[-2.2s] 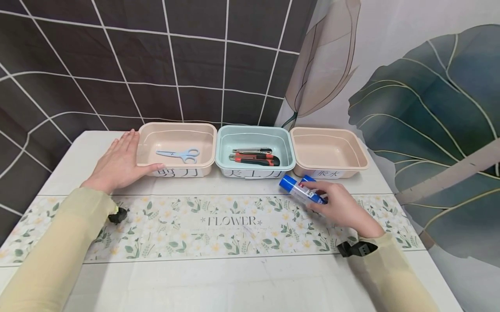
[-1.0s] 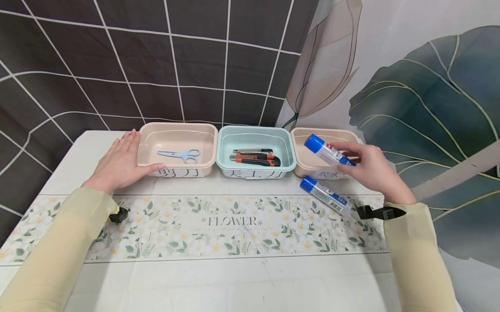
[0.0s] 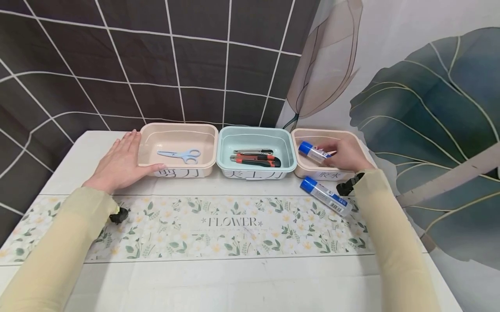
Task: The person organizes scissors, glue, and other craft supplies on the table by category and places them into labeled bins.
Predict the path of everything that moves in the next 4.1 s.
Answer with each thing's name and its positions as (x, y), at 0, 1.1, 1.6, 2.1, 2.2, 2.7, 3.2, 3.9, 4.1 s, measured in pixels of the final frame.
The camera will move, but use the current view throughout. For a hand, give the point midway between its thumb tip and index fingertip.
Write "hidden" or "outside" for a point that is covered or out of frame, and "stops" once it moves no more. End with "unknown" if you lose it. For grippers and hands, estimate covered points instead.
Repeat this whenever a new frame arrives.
right hand: (324, 155) (334, 138) (339, 142) (336, 154) (334, 157) (328, 169) (325, 182) (327, 191) (327, 192)

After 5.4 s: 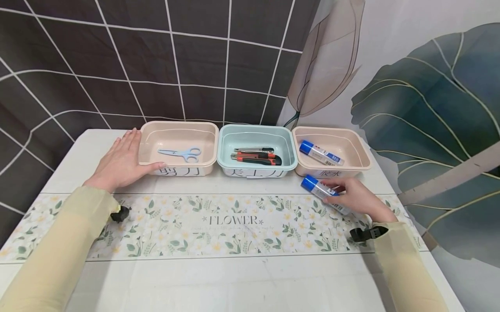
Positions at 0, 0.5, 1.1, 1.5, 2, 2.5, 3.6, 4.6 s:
clear glue bottle with blue cap: (327, 194) (326, 194) (328, 194) (331, 185) (341, 148) (339, 138) (330, 147) (327, 155)
right hand: (326, 192) (326, 192) (328, 192) (334, 186) (346, 150) (340, 137) (335, 147) (333, 125)

